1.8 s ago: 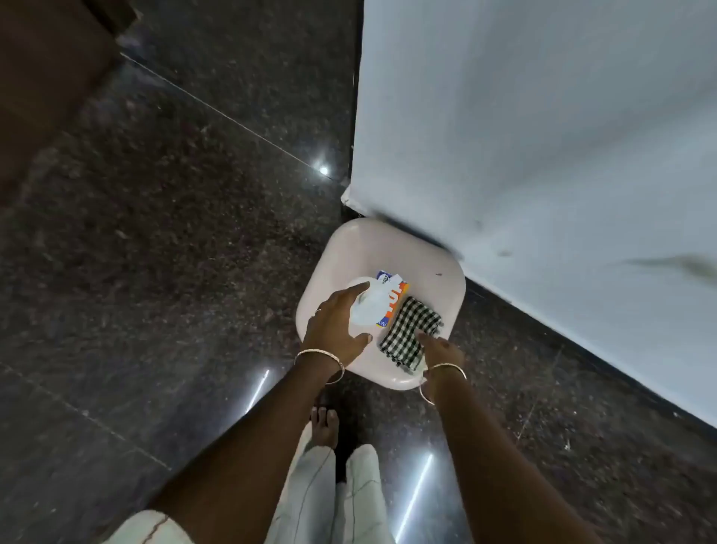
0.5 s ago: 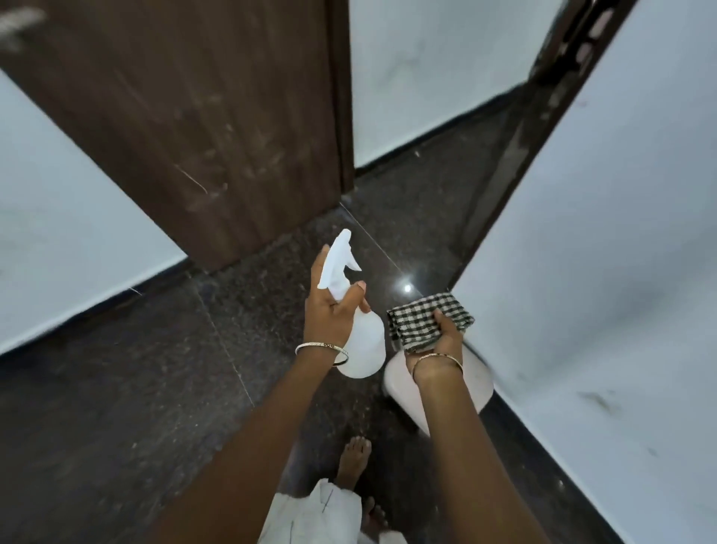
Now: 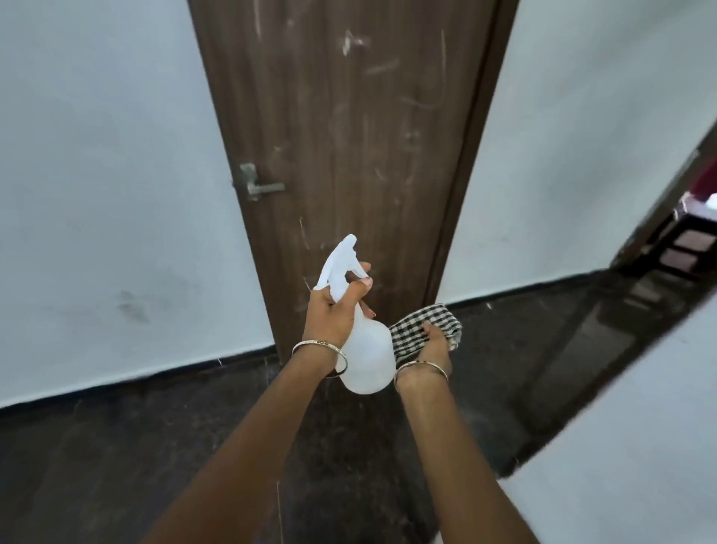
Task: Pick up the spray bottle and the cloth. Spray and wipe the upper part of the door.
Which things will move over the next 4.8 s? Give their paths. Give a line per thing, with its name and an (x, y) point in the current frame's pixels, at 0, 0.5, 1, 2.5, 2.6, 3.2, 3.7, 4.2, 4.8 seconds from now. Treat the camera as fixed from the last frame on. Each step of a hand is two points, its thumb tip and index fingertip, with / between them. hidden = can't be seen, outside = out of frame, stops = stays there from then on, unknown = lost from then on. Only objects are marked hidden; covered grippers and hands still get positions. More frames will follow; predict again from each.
white translucent spray bottle: (358, 328) (250, 131) outside outside outside outside outside outside outside
black and white checkered cloth: (426, 332) (341, 139) outside outside outside outside outside outside outside
left hand: (365, 276)/(373, 271) (251, 66)/(251, 52) outside outside outside outside outside outside outside
right hand: (414, 319)/(411, 329) (339, 126)/(336, 128) outside outside outside outside outside outside outside

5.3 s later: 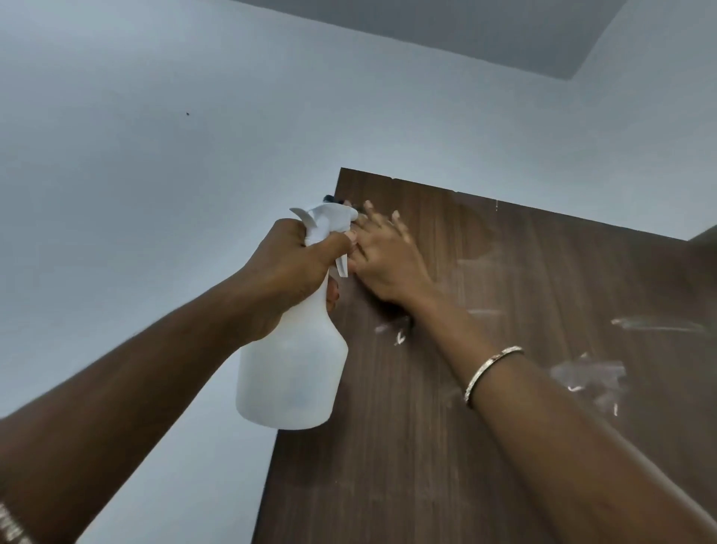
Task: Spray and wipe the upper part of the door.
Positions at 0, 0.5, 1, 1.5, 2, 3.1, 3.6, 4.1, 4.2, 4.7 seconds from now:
white translucent spray bottle: (299, 330) (390, 362) (430, 361) (421, 334) (415, 329) (538, 349) (563, 357) (548, 362) (547, 362) (570, 354)
black and white checkered cloth: (356, 220) (448, 233) (543, 237) (496, 198) (500, 198) (615, 229) (533, 227) (579, 219) (533, 218) (612, 220)
left hand: (349, 225)/(350, 250) (437, 251)/(428, 258) (474, 259)/(454, 263) (473, 247)/(449, 249) (465, 241)/(444, 254) (582, 258)/(568, 276) (604, 265)/(584, 282) (593, 271)/(570, 290) (593, 270)/(568, 289) (623, 263)/(596, 283)
right hand: (348, 235)/(342, 212) (431, 249)/(429, 219) (523, 248)/(533, 232) (493, 209)/(492, 188) (499, 207)/(500, 186) (613, 244)/(607, 222) (530, 243)/(518, 218) (572, 231)/(567, 210) (531, 234)/(519, 212) (606, 235)/(602, 215)

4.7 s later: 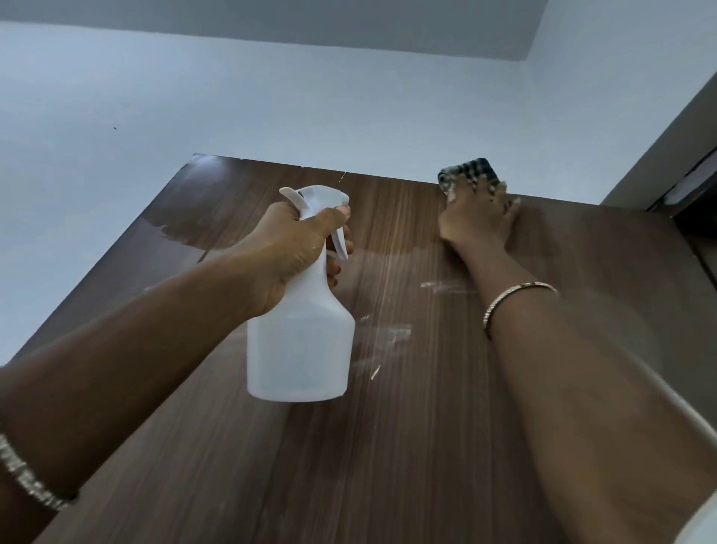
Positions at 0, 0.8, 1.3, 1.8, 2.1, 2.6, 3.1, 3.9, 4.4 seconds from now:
white translucent spray bottle: (304, 306) (410, 307) (405, 312) (430, 314) (456, 314) (479, 327) (461, 353) (479, 385) (465, 386)
black and white checkered cloth: (469, 183) (618, 223) (444, 206) (567, 202) (491, 192) (650, 239) (635, 207) (624, 258) (694, 275)
left hand: (349, 203)/(346, 231) (458, 196)/(452, 225) (454, 199)/(447, 241) (484, 201)/(474, 234) (512, 203)/(504, 238) (533, 212)/(520, 249) (525, 233)/(512, 265) (550, 259)/(529, 269) (524, 263)/(509, 283)
right hand: (459, 198)/(465, 179) (607, 242)/(613, 218) (436, 231)/(427, 206) (552, 217)/(553, 197) (491, 209)/(484, 186) (649, 256)/(647, 232) (629, 219)/(628, 198) (608, 280)/(616, 249) (683, 298)/(688, 269)

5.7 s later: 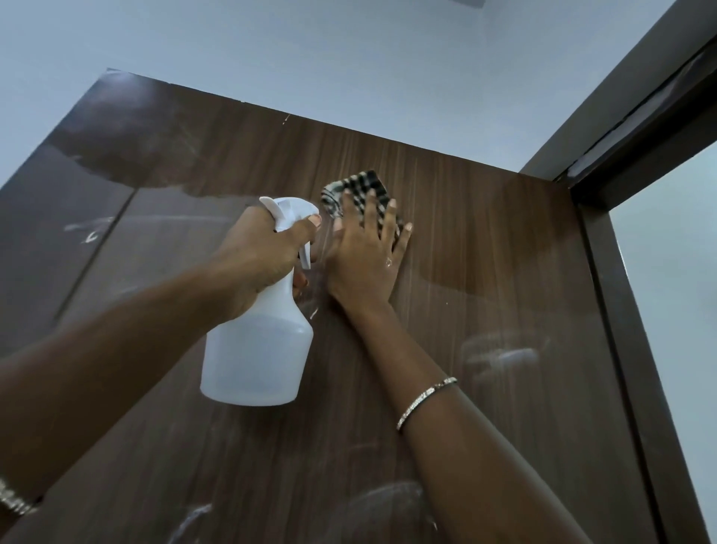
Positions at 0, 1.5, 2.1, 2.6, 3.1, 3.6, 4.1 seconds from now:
white translucent spray bottle: (264, 314) (57, 300) outside outside outside outside outside
black and white checkered cloth: (358, 202) (253, 181) (284, 199) (265, 191) (48, 147) outside (17, 170)
left hand: (315, 207)/(316, 217) (114, 163)/(128, 193) (17, 155)/(36, 173) outside outside outside outside
right hand: (341, 222)/(354, 191) (229, 207)/(254, 176) (254, 221)/(286, 193) (246, 217)/(272, 183) (37, 171)/(47, 137) outside outside/(19, 168)

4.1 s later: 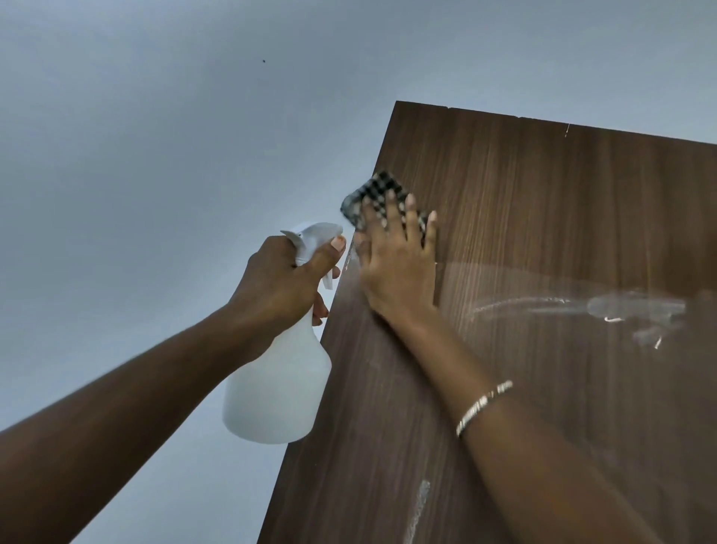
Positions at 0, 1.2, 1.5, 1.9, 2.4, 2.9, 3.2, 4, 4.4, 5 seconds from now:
white translucent spray bottle: (286, 347) (352, 379) (390, 378) (501, 407) (637, 458) outside (705, 477) (666, 469) (607, 440) (619, 457)
black and white checkered cloth: (381, 206) (467, 239) (538, 244) (663, 270) (652, 271) outside (675, 276) (661, 259) (710, 240) (639, 265)
left hand: (342, 231)/(340, 264) (412, 253)/(405, 273) (456, 252)/(439, 254) (568, 271)/(539, 275) (705, 323)/(663, 329) outside outside outside/(675, 344) (676, 322)/(628, 328) (679, 330)/(647, 332)
right hand: (364, 233)/(372, 203) (468, 270)/(468, 233) (509, 276)/(526, 245) (655, 308)/(663, 271) (653, 308)/(649, 267) outside (650, 310)/(659, 271) (644, 284)/(642, 253) (696, 261)/(704, 235) (639, 293)/(630, 255)

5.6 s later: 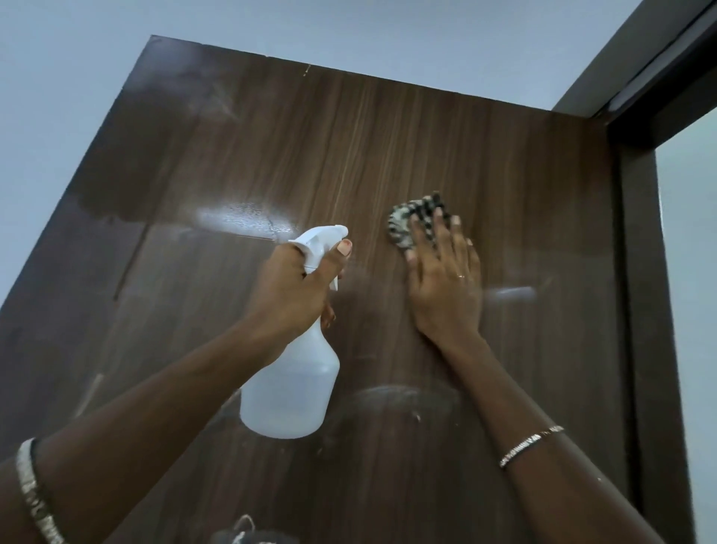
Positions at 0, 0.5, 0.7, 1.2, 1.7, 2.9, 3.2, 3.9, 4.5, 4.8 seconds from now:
white translucent spray bottle: (297, 344) (379, 365) (402, 368) (432, 379) (444, 413) (454, 481) (448, 473) (363, 447) (296, 434) (273, 433)
black and white checkered cloth: (420, 223) (483, 242) (530, 251) (584, 229) (583, 247) (589, 376) (552, 309) (472, 300) (411, 276) (481, 287)
left hand: (344, 236)/(344, 249) (428, 256)/(420, 242) (453, 261)/(442, 247) (487, 275)/(475, 281) (506, 306)/(492, 286) (531, 363)/(520, 334) (512, 348)/(501, 322) (416, 333)/(410, 336) (348, 322)/(342, 324) (319, 319)/(320, 340)
right hand: (418, 252)/(422, 218) (477, 276)/(482, 241) (528, 282)/(531, 246) (578, 258)/(580, 227) (578, 275)/(580, 243) (574, 407)/(584, 372) (525, 333)/(544, 300) (453, 333)/(471, 295) (394, 313)/(410, 273) (464, 317)/(484, 284)

